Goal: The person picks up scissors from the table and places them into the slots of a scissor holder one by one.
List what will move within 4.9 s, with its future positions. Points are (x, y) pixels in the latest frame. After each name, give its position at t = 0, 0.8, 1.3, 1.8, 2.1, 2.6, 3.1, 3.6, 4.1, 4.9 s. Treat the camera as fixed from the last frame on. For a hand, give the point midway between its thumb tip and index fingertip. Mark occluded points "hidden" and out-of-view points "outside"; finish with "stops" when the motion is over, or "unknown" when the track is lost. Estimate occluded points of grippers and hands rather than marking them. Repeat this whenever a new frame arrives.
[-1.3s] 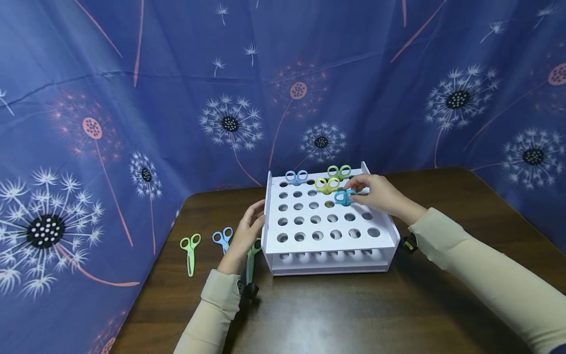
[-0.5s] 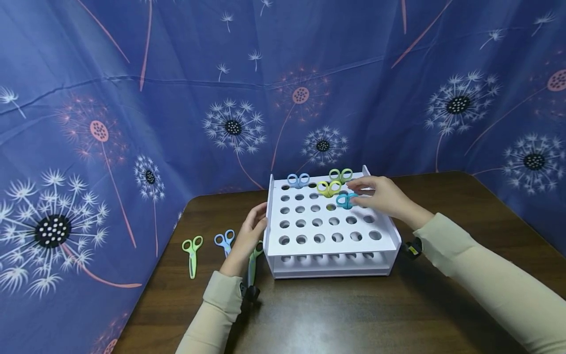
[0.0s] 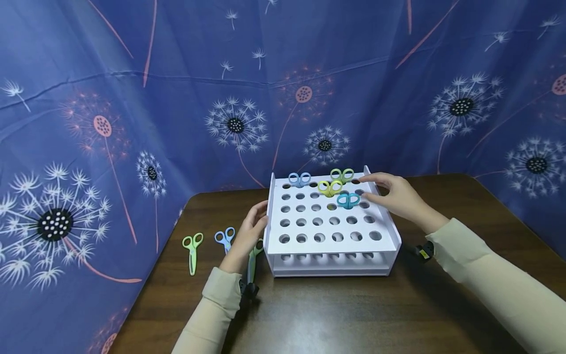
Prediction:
left hand: (273, 209) (273, 209) (272, 209) (272, 209) (272, 210) (270, 209) (261, 206) (254, 210) (239, 214) (213, 222)
right hand: (369, 189) (388, 187) (388, 194) (389, 196) stops

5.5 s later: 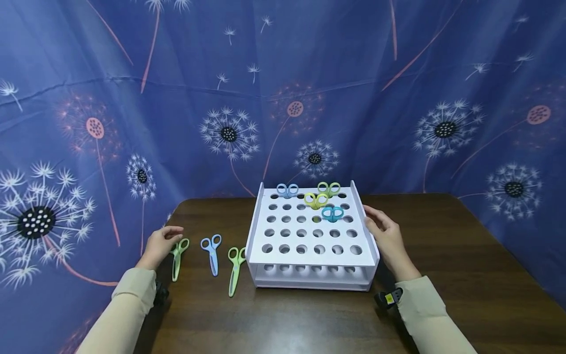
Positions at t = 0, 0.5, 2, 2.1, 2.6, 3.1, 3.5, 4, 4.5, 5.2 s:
light green scissors: (178, 256) (178, 256) (178, 256) (177, 254) (173, 253) (177, 240) (185, 227) (185, 206) (192, 181) (214, 171)
left hand: (184, 234) (177, 237) (169, 247) (169, 247) (166, 245) (170, 230) (173, 218) (173, 199) (181, 179) (204, 168)

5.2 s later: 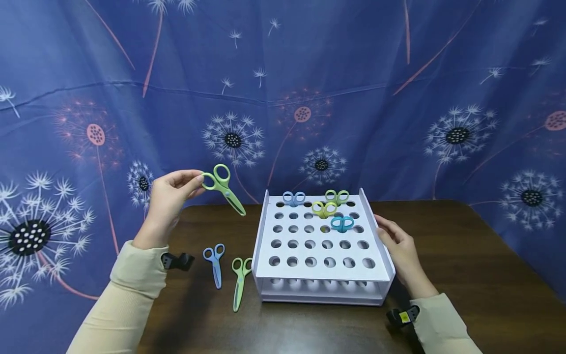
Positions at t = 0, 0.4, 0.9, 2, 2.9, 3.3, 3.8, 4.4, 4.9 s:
light green scissors: (224, 189) (239, 189) (254, 195) (280, 202) (289, 214) (292, 218) (293, 222) stops
left hand: (208, 176) (222, 176) (240, 181) (269, 188) (284, 203) (288, 208) (289, 215) stops

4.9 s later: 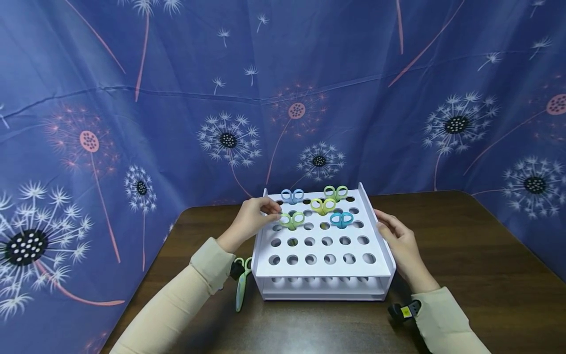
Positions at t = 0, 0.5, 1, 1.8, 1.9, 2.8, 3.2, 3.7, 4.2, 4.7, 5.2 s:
left hand: (286, 215) (280, 215) (265, 208) (239, 215) (237, 216) (222, 229) (216, 237) (211, 249) (212, 253) (213, 248) (216, 246)

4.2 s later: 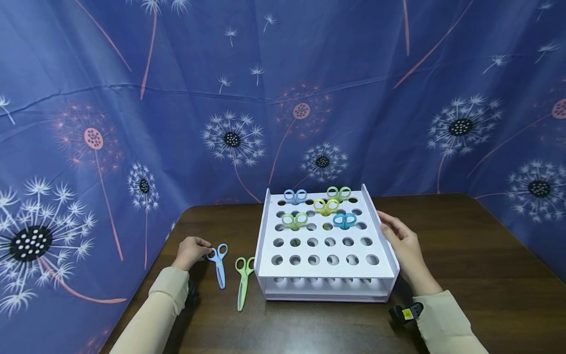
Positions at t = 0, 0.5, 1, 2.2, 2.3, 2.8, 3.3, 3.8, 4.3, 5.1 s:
light blue scissors: (218, 262) (217, 261) (218, 262) (218, 259) (218, 257) (217, 250) (224, 243) (223, 230) (225, 225) (220, 206)
left hand: (214, 252) (215, 248) (218, 245) (215, 247) (214, 246) (214, 233) (213, 225) (209, 212) (208, 204) (205, 186)

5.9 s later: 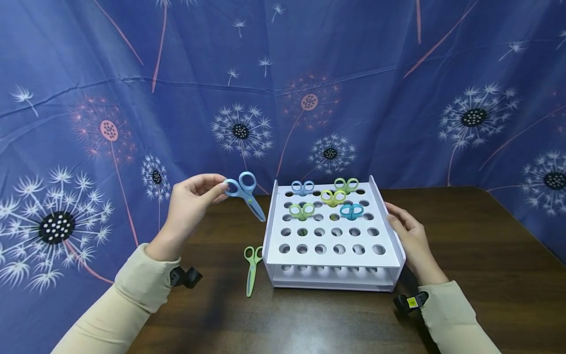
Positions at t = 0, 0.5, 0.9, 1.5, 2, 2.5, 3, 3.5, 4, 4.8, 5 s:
light blue scissors: (247, 195) (262, 205) (274, 214) (288, 225) (290, 229) (294, 234) (298, 238) (300, 240) stops
left hand: (229, 182) (246, 193) (260, 203) (274, 212) (279, 215) (284, 221) (291, 229) (294, 233) (294, 237) stops

